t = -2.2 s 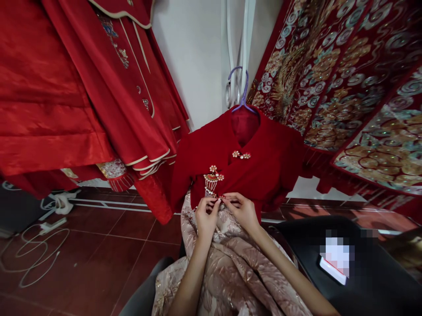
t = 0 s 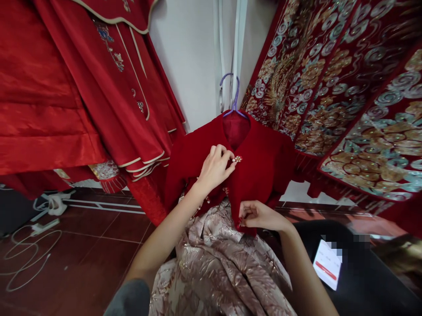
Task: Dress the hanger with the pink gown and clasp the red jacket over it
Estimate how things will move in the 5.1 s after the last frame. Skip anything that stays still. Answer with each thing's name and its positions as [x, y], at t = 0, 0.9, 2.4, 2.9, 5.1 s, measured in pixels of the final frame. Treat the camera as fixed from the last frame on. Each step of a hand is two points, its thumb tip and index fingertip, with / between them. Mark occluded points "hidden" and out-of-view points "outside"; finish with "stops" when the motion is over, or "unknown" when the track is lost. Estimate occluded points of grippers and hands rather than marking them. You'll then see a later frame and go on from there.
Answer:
red jacket with clasps: [234, 169] [229, 170] [255, 206] [180, 203] [180, 203]
pink brocade gown: [221, 263] [221, 263] [221, 263] [219, 235] [221, 241]
left hand: [235, 163]/[234, 158] [228, 155]/[228, 155] [182, 181]/[185, 177] [194, 140]/[195, 137] [200, 150]/[204, 154]
right hand: [241, 224]/[240, 219] [251, 160]/[257, 154] [267, 162]/[270, 166] [278, 138]/[277, 135] [314, 159]/[317, 158]

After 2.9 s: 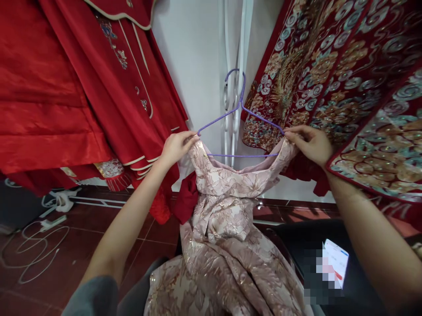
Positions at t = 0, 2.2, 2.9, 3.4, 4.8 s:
left hand: [199, 138]/[200, 135] [205, 148]/[209, 152] [202, 153]/[206, 154] [174, 152]/[174, 150] [194, 167]/[192, 172]
right hand: [285, 136]/[283, 133] [323, 157]/[327, 156] [268, 128]/[263, 126] [276, 124]/[271, 123] [267, 171]/[265, 173]

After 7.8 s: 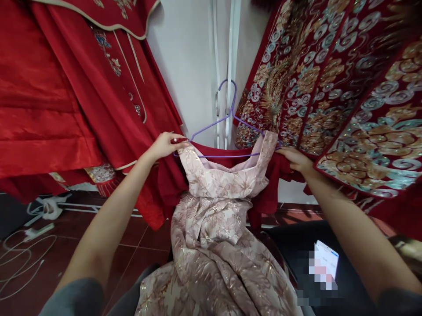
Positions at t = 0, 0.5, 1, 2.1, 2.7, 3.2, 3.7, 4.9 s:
red jacket with clasps: [224, 158] [226, 152] [227, 143] [226, 172] stops
pink brocade gown: [216, 239] [218, 270] stops
left hand: [190, 146]/[188, 142] [186, 142]/[184, 138] [163, 129]/[153, 122] [223, 171]/[217, 166] [221, 176]/[227, 168] [229, 170]/[228, 169] [230, 168]/[232, 171] [216, 189]/[217, 189]
right hand: [271, 150]/[273, 152] [281, 127]/[277, 125] [307, 128]/[298, 117] [235, 170]/[236, 164] [234, 168]/[232, 164] [234, 167]/[232, 163] [232, 168]/[236, 157] [221, 208]/[221, 199]

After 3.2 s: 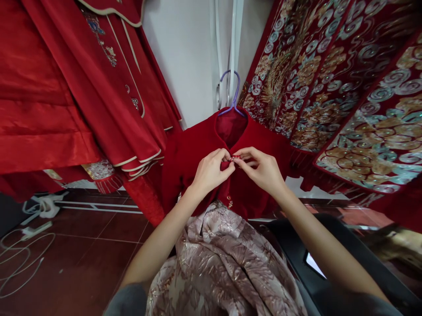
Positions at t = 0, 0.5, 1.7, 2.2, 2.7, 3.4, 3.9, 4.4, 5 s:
left hand: [232, 164]/[231, 163] [233, 162]/[234, 165] [218, 183]/[219, 183] [212, 184]/[204, 176] [209, 183]/[204, 175] [209, 181]/[206, 175] [207, 179]/[208, 175] [203, 185]/[204, 178] [202, 206]/[200, 200]
right hand: [237, 161]/[235, 157] [236, 162]/[239, 151] [225, 202]/[224, 193] [218, 180]/[215, 175] [217, 177]/[211, 172] [215, 176]/[209, 172] [214, 176]/[209, 172] [217, 177]/[211, 174] [222, 202]/[221, 196]

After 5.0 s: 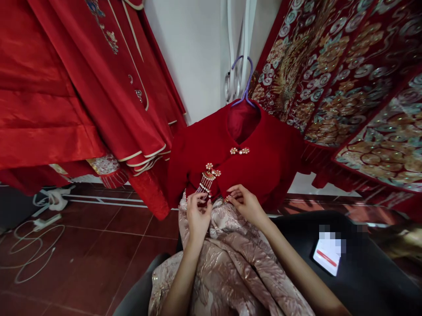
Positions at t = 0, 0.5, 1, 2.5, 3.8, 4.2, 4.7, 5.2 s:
red jacket with clasps: [237, 160] [237, 159] [237, 159] [236, 160] [239, 159] [240, 159] [241, 159] [250, 157]
left hand: [209, 202]/[207, 196] [214, 201]/[213, 193] [214, 198]/[214, 193] [215, 197]/[214, 195] [215, 170]/[216, 167] [216, 171]/[216, 168] [212, 162]/[221, 172] [245, 153]/[243, 149]
right hand: [230, 198]/[229, 193] [223, 198]/[217, 195] [220, 194]/[214, 190] [223, 196]/[221, 193] [234, 209]/[232, 205] [234, 209]/[232, 204] [238, 213]/[236, 208] [262, 219]/[260, 214]

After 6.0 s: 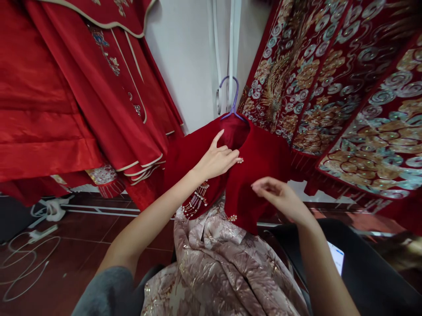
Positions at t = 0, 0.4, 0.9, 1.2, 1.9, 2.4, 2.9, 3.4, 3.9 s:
red jacket with clasps: [231, 170] [226, 150] [227, 142] [213, 162] [182, 205] stops
pink brocade gown: [219, 262] [219, 262] [219, 262] [219, 262] [212, 234] [218, 239] [224, 251] stops
left hand: [238, 158]/[234, 160] [205, 158]/[207, 138] [165, 141]/[169, 140] unknown
right hand: [254, 187]/[253, 185] [249, 153]/[263, 127] [277, 136]/[276, 136] unknown

